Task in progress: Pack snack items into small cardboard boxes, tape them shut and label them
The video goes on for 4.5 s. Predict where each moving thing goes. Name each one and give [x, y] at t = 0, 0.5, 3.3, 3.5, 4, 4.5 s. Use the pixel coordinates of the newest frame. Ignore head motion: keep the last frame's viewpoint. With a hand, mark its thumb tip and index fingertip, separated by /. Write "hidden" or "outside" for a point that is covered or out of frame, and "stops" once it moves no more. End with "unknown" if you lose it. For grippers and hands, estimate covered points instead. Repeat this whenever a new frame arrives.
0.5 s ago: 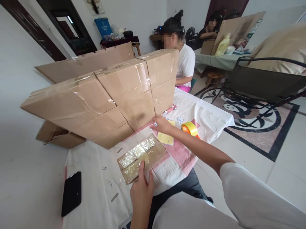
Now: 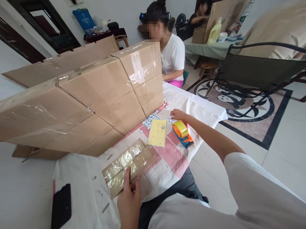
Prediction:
small white label: [171, 120] [170, 114] [189, 144] [189, 146] [186, 147] [189, 153]
right hand: [172, 119]/[171, 116] [172, 114]/[170, 112] [191, 144]/[192, 142] [192, 146]/[192, 143] [188, 147]/[188, 146] [192, 152]/[191, 150]

